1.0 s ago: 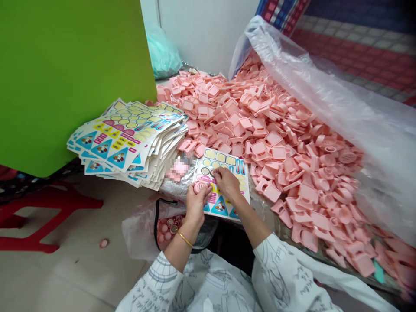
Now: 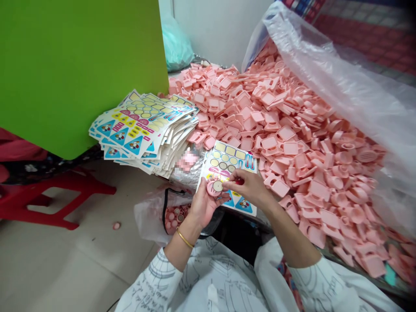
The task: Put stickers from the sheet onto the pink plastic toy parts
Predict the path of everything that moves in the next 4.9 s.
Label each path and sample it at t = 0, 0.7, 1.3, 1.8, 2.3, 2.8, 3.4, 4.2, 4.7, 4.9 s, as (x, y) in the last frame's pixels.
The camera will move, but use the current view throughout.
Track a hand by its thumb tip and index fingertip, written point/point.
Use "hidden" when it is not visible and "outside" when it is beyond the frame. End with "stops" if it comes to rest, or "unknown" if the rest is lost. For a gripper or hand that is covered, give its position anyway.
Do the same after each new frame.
round pink toy with ring loop: hidden hidden hidden hidden hidden (236, 210) (228, 200) (217, 175) stops
round cream sticker with dark rim: (218, 185) (215, 189) (211, 194) hidden hidden hidden hidden hidden hidden hidden
small red-handled blade tool: (237, 180) (233, 183) (230, 190) (364, 181) (342, 177) (242, 221) (245, 183) (234, 169) stops
left hand: (205, 176)/(219, 179) (206, 177)/(220, 181) (214, 189)/(212, 189) unknown
right hand: (223, 184)/(232, 185) (219, 186)/(228, 187) (219, 191)/(226, 192) (351, 176)/(351, 174) (335, 174)/(345, 176) (250, 215)/(233, 202) (239, 184)/(234, 181) (234, 166)/(233, 166) (232, 168)/(231, 169) (231, 168)/(230, 170)

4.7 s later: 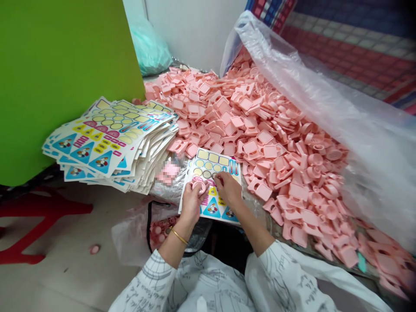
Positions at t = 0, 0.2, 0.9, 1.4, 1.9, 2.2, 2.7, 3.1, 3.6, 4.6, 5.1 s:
round pink toy with ring loop: (199, 185) (198, 185) (199, 189) (203, 203) (203, 207) (204, 208) (204, 209) (204, 212) (205, 209) (210, 211) (210, 209)
round cream sticker with dark rim: (207, 174) (207, 174) (213, 173) (207, 202) (204, 207) (204, 207) (204, 208) (204, 212) (205, 209) (210, 212) (210, 209)
small red-handled blade tool: (218, 179) (219, 178) (230, 174) (225, 195) (222, 199) (222, 200) (221, 201) (221, 201) (222, 201) (226, 212) (233, 213)
left hand: (203, 182)/(198, 185) (204, 182)/(198, 184) (205, 185)/(200, 184) (194, 191)/(205, 192) (196, 193)/(205, 196) (197, 194)/(206, 197) (198, 196)/(207, 198) (206, 202)/(207, 202) (205, 201)/(207, 199) stops
right hand: (216, 177)/(215, 178) (215, 177)/(215, 179) (218, 173)/(225, 175) (214, 200)/(221, 200) (210, 204)/(218, 204) (210, 205)/(218, 205) (209, 205)/(218, 206) (209, 205)/(218, 206) (209, 205)/(216, 205) (214, 210)/(223, 212) (222, 208)/(219, 201)

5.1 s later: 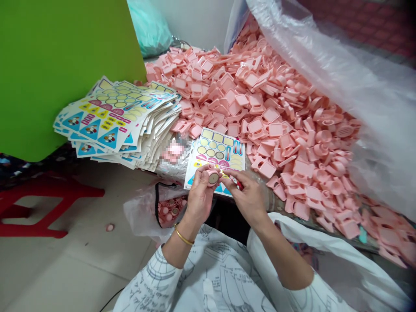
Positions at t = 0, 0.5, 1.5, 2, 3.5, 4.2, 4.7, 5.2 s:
round pink toy with ring loop: (213, 178) (212, 179) (210, 180) (201, 178) (210, 192) (210, 193) (210, 194) (212, 203)
round cream sticker with dark rim: (213, 178) (212, 179) (212, 187) (213, 200) (210, 193) (209, 194) (210, 195) (212, 203)
small red-handled blade tool: (235, 182) (228, 180) (220, 203) (224, 221) (226, 189) (224, 191) (227, 189) (227, 195)
left hand: (208, 170)/(211, 168) (206, 171)/(210, 169) (203, 173)/(207, 171) (195, 170)/(199, 169) (203, 179)/(211, 179) (203, 180)/(210, 180) (211, 191)/(213, 185) (216, 212)/(216, 193)
right hand: (224, 177)/(222, 172) (215, 181)/(217, 181) (219, 197)/(211, 192) (224, 208)/(215, 204) (212, 189)/(213, 191) (213, 189)/(213, 189) (212, 191)/(223, 182) (212, 198)/(220, 185)

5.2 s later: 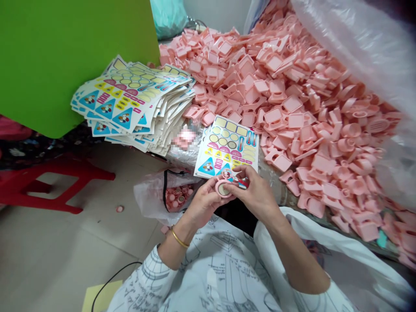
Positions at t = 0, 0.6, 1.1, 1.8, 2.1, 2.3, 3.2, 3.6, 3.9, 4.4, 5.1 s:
round pink toy with ring loop: (224, 189) (227, 202) (222, 210) hidden hidden hidden hidden hidden hidden hidden hidden
round cream sticker with dark rim: (224, 189) (227, 202) (222, 210) hidden hidden hidden hidden hidden hidden hidden hidden
round cream sticker with dark rim: (232, 145) (232, 145) (232, 145) (232, 145) (232, 145) (232, 145) (232, 145) (232, 145) (232, 145) (262, 122) (336, 197)
small red-handled blade tool: (240, 183) (244, 198) (245, 207) (296, 168) (295, 165) (284, 162) (243, 148) (243, 149) (242, 148) (282, 130) (368, 211)
left hand: (228, 197)/(229, 179) (230, 195)/(234, 191) (228, 206)/(225, 200) (199, 196)/(193, 191) (202, 195)/(199, 192) (224, 172)/(225, 166) (235, 162)/(234, 154) (235, 162)/(235, 154) (234, 162)/(235, 154) (235, 159)/(234, 153) (333, 131)/(337, 135)
right hand: (224, 184)/(233, 173) (234, 202)/(236, 175) (238, 202)/(240, 185) (291, 165)/(296, 161) (283, 162)/(293, 157) (258, 151)/(253, 152) (242, 146)/(239, 146) (242, 147)/(238, 148) (239, 145)/(239, 147) (269, 123)/(269, 135) (348, 199)/(343, 209)

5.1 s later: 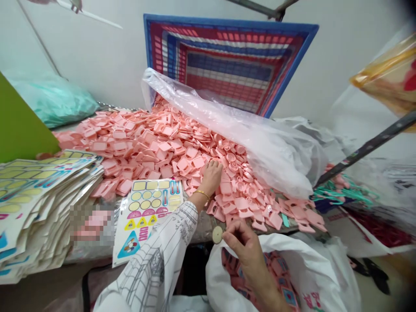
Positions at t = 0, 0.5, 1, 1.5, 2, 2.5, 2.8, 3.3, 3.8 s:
round pink toy with ring loop: hidden (178, 211) (158, 266) (163, 283) (165, 287) (164, 286) (162, 288) outside hidden
round cream sticker with dark rim: (218, 234) (192, 259) (198, 263) (168, 286) (164, 287) (164, 286) (163, 287) outside hidden
small red-handled blade tool: (237, 234) (211, 258) (218, 262) (191, 271) (188, 270) (187, 268) (186, 271) (184, 273) (211, 199)
left hand: (219, 170)/(223, 171) (178, 206)/(179, 208) (154, 256)/(161, 251) (157, 270)/(167, 263) (158, 276)/(165, 267) (158, 275)/(165, 266) (158, 276)/(165, 267) (128, 307)/(127, 298) unknown
right hand: (222, 233)/(229, 240) (199, 255)/(207, 260) (203, 264)/(212, 264) (177, 276)/(187, 275) (172, 277)/(183, 275) (172, 275)/(182, 273) (171, 275)/(182, 272) (173, 271)/(179, 257) (203, 204)/(211, 196)

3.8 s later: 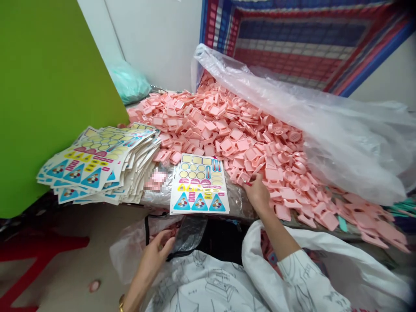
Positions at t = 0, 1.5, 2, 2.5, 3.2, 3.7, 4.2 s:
small red-handled blade tool: (252, 179) (234, 190) (231, 196) (240, 199) (250, 181) (215, 185) (194, 164)
colorful sticker sheet: (200, 184) (205, 183) (159, 164) (95, 150) stops
flat rectangular pink toy part: hidden hidden hidden hidden hidden (203, 194) (182, 179)
right hand: (243, 182)/(252, 177) (227, 186)/(228, 189) (223, 193)/(223, 197) (233, 195)/(231, 196) (243, 182)/(250, 178) (208, 188)/(212, 194) (193, 160)/(193, 162)

